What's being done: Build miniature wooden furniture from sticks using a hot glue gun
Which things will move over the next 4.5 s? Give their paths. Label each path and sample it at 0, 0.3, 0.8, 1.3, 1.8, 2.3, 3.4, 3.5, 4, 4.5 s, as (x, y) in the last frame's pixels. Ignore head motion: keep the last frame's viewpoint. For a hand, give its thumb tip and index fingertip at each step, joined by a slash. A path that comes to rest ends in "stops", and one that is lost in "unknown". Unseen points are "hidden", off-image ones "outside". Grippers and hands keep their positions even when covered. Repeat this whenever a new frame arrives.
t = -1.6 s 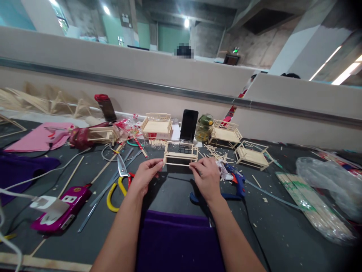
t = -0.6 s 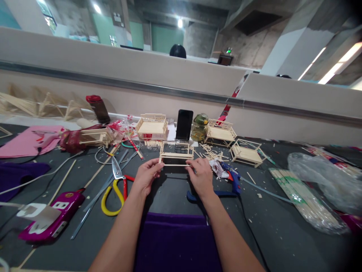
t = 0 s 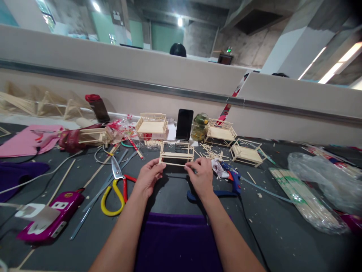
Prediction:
left hand: (167, 165)/(164, 160) (177, 169)/(174, 166) (180, 167)/(178, 166) (180, 167)/(179, 166) (181, 167)/(179, 165) (180, 167)/(179, 165) (181, 167)/(180, 167) (181, 167)/(180, 167) (178, 178)/(173, 184) (165, 166)/(161, 164)
right hand: (188, 166)/(186, 165) (187, 166)/(186, 165) (188, 166)/(187, 160) (203, 164)/(201, 162) (189, 168)/(189, 166) (201, 197)/(199, 192) (182, 166)/(183, 168) stops

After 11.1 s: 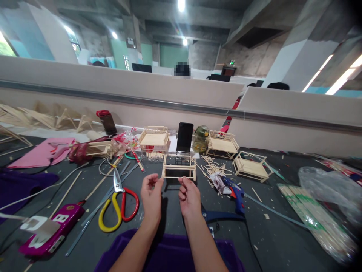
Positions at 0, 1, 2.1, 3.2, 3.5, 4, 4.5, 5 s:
left hand: (163, 179)/(158, 178) (164, 179)/(164, 174) (166, 180)/(168, 175) stops

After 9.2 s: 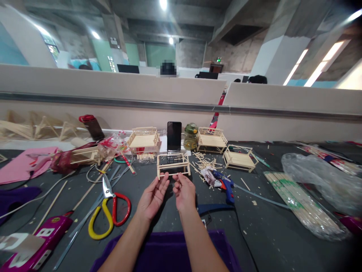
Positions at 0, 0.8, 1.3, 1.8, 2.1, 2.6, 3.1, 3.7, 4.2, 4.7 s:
right hand: (180, 171)/(180, 176) (180, 171)/(179, 176) (179, 174)/(179, 178) (198, 171)/(197, 177) (227, 195)/(226, 195) (211, 211)/(211, 219) (180, 175)/(177, 175) stops

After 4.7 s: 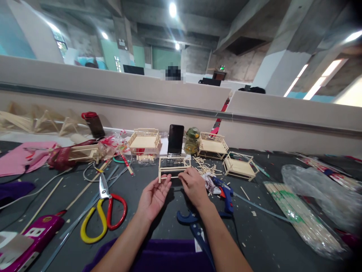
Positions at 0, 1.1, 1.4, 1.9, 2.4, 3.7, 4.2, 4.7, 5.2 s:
blue hot glue gun: (227, 191) (227, 191) (227, 191) (227, 191) hidden (231, 187) (237, 180) (218, 180) (214, 182)
right hand: (181, 176)/(178, 178) (182, 176)/(179, 178) (182, 176)/(178, 177) (166, 197)/(168, 198) (205, 184)/(205, 191) (229, 193)/(231, 195) (231, 192)/(229, 189) (213, 188)/(215, 181) (211, 191)/(212, 183)

